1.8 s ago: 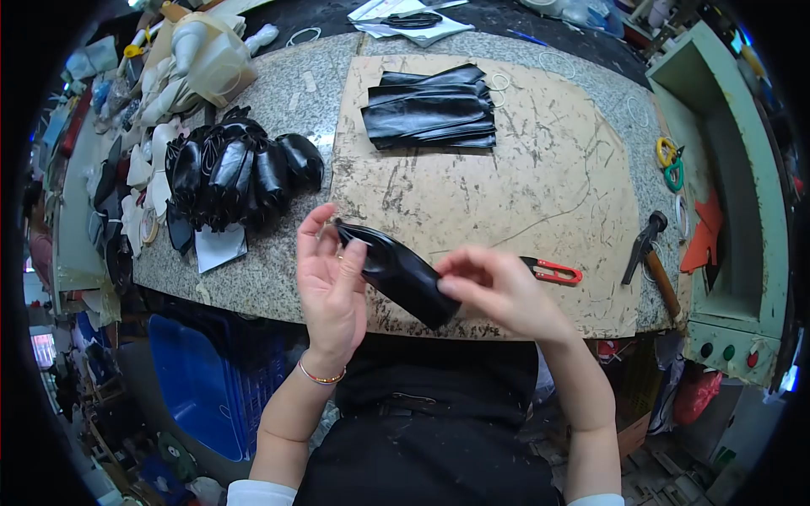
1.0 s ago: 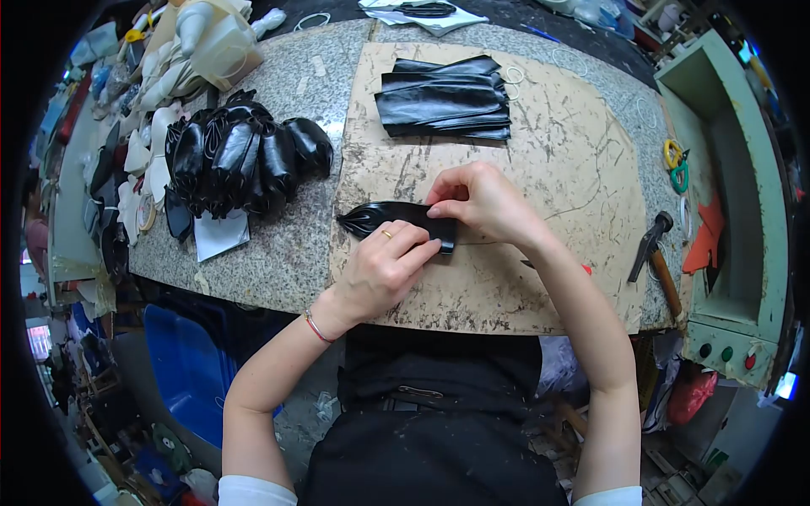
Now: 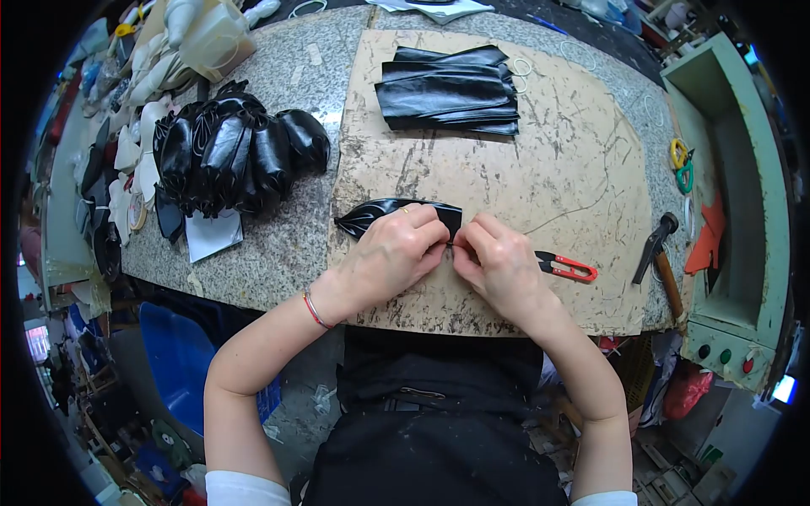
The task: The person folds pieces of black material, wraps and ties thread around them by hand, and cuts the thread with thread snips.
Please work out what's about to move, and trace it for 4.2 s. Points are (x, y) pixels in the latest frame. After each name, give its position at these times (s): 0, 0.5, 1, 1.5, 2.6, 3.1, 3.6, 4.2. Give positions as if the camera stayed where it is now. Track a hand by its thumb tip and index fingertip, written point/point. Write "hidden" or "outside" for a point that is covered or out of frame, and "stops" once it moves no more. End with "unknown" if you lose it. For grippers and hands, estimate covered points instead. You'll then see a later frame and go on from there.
black glossy material piece: (395, 211) (379, 211) (366, 217) (435, 209) (429, 266) (440, 305) (424, 286) (420, 317)
length of thin thread: (563, 214) (565, 214) (568, 213) (571, 213) (469, 242) (476, 273) (460, 287) (468, 305)
left hand: (437, 250)/(441, 238) (441, 236)/(442, 226) (442, 220)/(444, 209) (442, 211)/(444, 200) (462, 274)/(459, 266) (467, 313)/(467, 301) (451, 291)/(454, 274) (467, 332)/(465, 320)
right hand: (460, 249)/(465, 246) (460, 234)/(468, 231) (463, 220)/(468, 213) (466, 210)/(473, 204) (478, 242)/(480, 243) (489, 272)/(487, 270) (481, 309)/(486, 310) (480, 330)/(490, 330)

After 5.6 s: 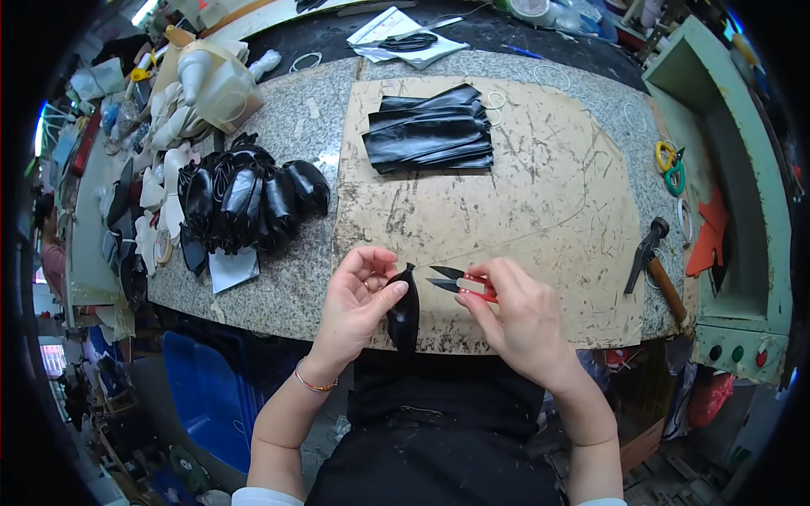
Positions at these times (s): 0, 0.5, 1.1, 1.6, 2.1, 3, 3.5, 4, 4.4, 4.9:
black glossy material piece: (402, 310) (242, 256) hidden hidden hidden hidden hidden hidden hidden hidden
black glossy material piece: hidden hidden hidden hidden hidden (415, 124) (372, 220) (373, 234) (369, 230) (366, 234)
red thread snips: (466, 283) (527, 273) (535, 279) stops
length of thin thread: (513, 253) (511, 237) (511, 237) (511, 237) (511, 237) (511, 237) (519, 226) (524, 214) (521, 222) (521, 224)
left hand: (404, 288)/(392, 257) (228, 203)/(227, 193) (364, 188)/(362, 177) (427, 203)/(421, 194) (452, 147)/(447, 135) (378, 141)/(392, 121) (386, 238)/(397, 227) (387, 266)/(404, 245) (410, 264)/(411, 251) (413, 257)/(411, 248)
right hand: (469, 294)/(476, 276) (518, 279)/(532, 284) (726, 423)/outside (729, 452)/(648, 505) outside (419, 463)/(399, 450) (436, 258)/(442, 250) (451, 254)/(455, 245) (429, 262)/(431, 256) (430, 254)/(434, 251)

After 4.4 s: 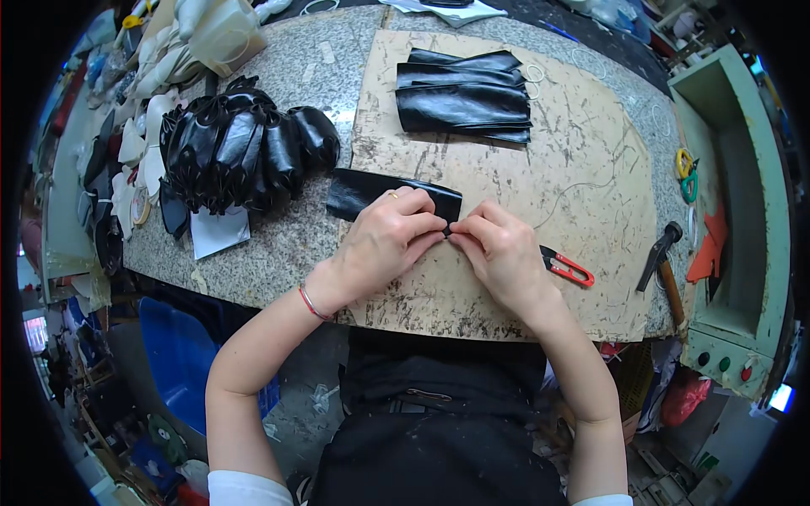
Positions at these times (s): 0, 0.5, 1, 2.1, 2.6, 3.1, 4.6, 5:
black glossy material piece: (390, 195) (385, 198) (372, 202) (422, 216) (437, 292) (448, 289) (453, 277) (452, 286)
red thread snips: (564, 266) (564, 266) (564, 266) (564, 266) (564, 266) (564, 266) (566, 266) (513, 248)
length of thin thread: (553, 205) (552, 207) (555, 199) (567, 204) (535, 246) (478, 314) (500, 218) (539, 220)
left hand: (435, 238)/(438, 223) (438, 230)/(438, 219) (441, 213)/(441, 204) (451, 217)/(455, 202) (486, 317)/(490, 299) (474, 293)/(474, 279) (447, 209)/(462, 210) (444, 250)/(425, 201)
right hand: (456, 237)/(460, 230) (457, 228)/(463, 225) (460, 214)/(468, 211) (475, 221)/(481, 202) (508, 327)/(511, 322) (506, 373)/(508, 368) (572, 278)/(577, 261) (524, 266)/(534, 253)

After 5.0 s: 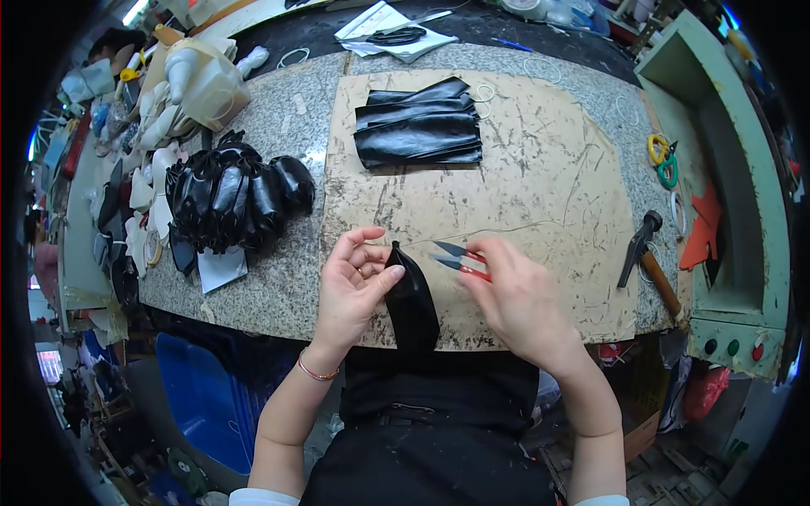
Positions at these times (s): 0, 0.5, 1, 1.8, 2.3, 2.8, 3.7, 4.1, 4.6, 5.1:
black glossy material piece: (411, 301) (388, 308) (367, 260) (352, 252) (350, 249) (335, 253) (322, 258) (320, 252) (397, 286) (363, 277)
red thread snips: (464, 261) (488, 284) (526, 256) stops
length of thin thread: (487, 231) (487, 246) (481, 266) (473, 294) (493, 325) (491, 324) (505, 236) (510, 237) (469, 263) (410, 298)
left hand: (400, 269)/(381, 229) (375, 279)/(356, 238) (346, 293)/(325, 268) (388, 280)/(389, 269) (393, 275)/(393, 265) (390, 259)/(390, 249) (387, 241)/(388, 230) (390, 241)/(388, 231) (417, 288)/(414, 277) (396, 296)/(399, 284)
right hand: (472, 276)/(481, 263) (490, 290)/(499, 275) (372, 246)/(383, 252) (415, 269)/(415, 263) (410, 270)/(413, 264) (406, 258)/(411, 251) (403, 240)/(410, 230) (407, 239)/(409, 230) (431, 304)/(430, 301) (424, 339)/(428, 336)

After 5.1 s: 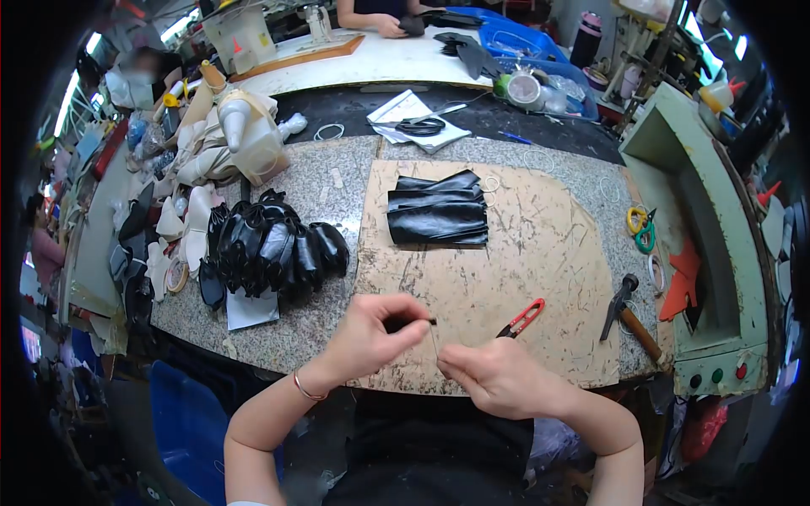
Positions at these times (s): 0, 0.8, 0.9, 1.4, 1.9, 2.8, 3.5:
black glossy material piece: (401, 324) (410, 328) (421, 365) (423, 337) (430, 342) (403, 352) hidden
red thread snips: (520, 321) (520, 321) (520, 321) (520, 321) (520, 321) (430, 317) (579, 322)
length of thin thread: (435, 342) (440, 344) (454, 357) (449, 350) (467, 322) hidden (485, 301)
left hand: (426, 338)/(428, 331) (432, 336)/(433, 330) (439, 357)/(441, 348) (441, 339)/(438, 332) (432, 302)/(440, 306) (405, 338)/(394, 306) (256, 185)/(252, 172)
right hand: (448, 368)/(450, 367) (446, 369)/(449, 366) (451, 356)/(455, 357) (461, 366)/(466, 368) (517, 335)/(510, 323) (436, 327)/(442, 319) (522, 290)/(520, 273)

